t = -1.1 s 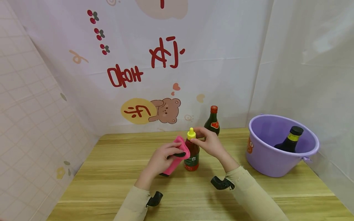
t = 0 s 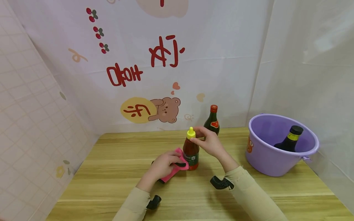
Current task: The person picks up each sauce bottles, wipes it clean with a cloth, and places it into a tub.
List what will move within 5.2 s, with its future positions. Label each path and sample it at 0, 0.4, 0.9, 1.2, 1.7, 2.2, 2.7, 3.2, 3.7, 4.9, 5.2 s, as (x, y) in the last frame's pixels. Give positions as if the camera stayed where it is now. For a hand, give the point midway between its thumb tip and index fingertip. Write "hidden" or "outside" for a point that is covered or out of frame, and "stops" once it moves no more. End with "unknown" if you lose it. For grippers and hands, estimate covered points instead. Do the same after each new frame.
pink cloth: (175, 166) (174, 168) (166, 156) (172, 148) (178, 151) (178, 154) (177, 159) (176, 165) (175, 168) (167, 167) (166, 163)
left hand: (180, 166) (180, 168) (170, 152) (176, 144) (183, 148) (183, 152) (182, 158) (182, 165) (180, 168) (174, 166) (171, 161)

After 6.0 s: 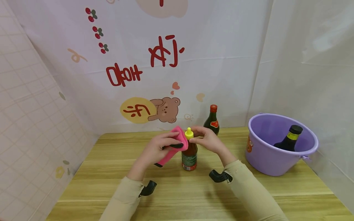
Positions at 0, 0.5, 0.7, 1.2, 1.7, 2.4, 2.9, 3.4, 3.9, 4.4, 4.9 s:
pink cloth: (174, 149) (176, 152) (176, 154) (174, 160) (173, 165) (173, 169) (170, 169) (167, 151) (176, 151) (176, 154) (174, 160)
left hand: (178, 147) (180, 151) (180, 152) (179, 159) (180, 165) (179, 169) (176, 168) (172, 149) (181, 149) (181, 154) (179, 162)

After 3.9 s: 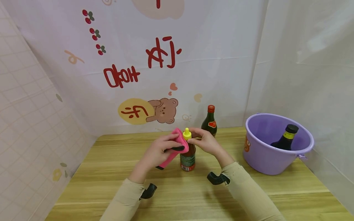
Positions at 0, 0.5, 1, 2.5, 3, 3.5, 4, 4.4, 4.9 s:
pink cloth: (174, 151) (175, 155) (172, 161) (170, 170) (164, 166) (164, 155) (171, 150) (174, 152) (172, 158)
left hand: (179, 150) (179, 155) (177, 162) (177, 171) (170, 165) (168, 153) (175, 149) (178, 151) (177, 159)

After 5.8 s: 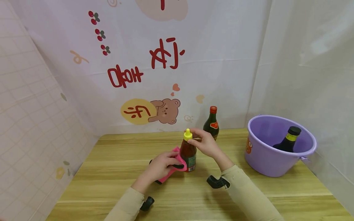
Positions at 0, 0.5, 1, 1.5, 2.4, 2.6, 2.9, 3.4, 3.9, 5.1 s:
pink cloth: (173, 166) (172, 170) (166, 158) (175, 153) (174, 159) (174, 160) (173, 162) (173, 166) (173, 170) (164, 160)
left hand: (180, 167) (179, 170) (171, 156) (180, 152) (180, 160) (180, 162) (179, 164) (180, 168) (180, 171) (167, 158)

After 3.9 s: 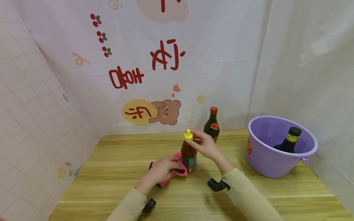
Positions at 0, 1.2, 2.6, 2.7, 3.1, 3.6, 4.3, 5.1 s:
pink cloth: (173, 171) (165, 160) (174, 157) (173, 159) (173, 167) (173, 169) (169, 170) (175, 152)
left hand: (181, 172) (167, 158) (178, 158) (178, 160) (179, 167) (180, 170) (175, 169) (178, 150)

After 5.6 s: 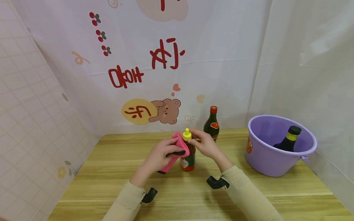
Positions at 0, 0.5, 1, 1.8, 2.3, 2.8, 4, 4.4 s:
red sauce bottle with yellow cap: (190, 154) (188, 153) (188, 153) (187, 153) (188, 153) (190, 153) (245, 117) (265, 108)
pink cloth: (175, 154) (174, 159) (173, 163) (172, 171) (170, 172) (168, 173) (179, 167) (183, 168)
left hand: (180, 154) (179, 160) (178, 164) (180, 172) (179, 175) (176, 176) (186, 168) (191, 170)
right hand: (188, 136) (188, 136) (188, 136) (187, 136) (185, 138) (189, 139) (255, 95) (277, 86)

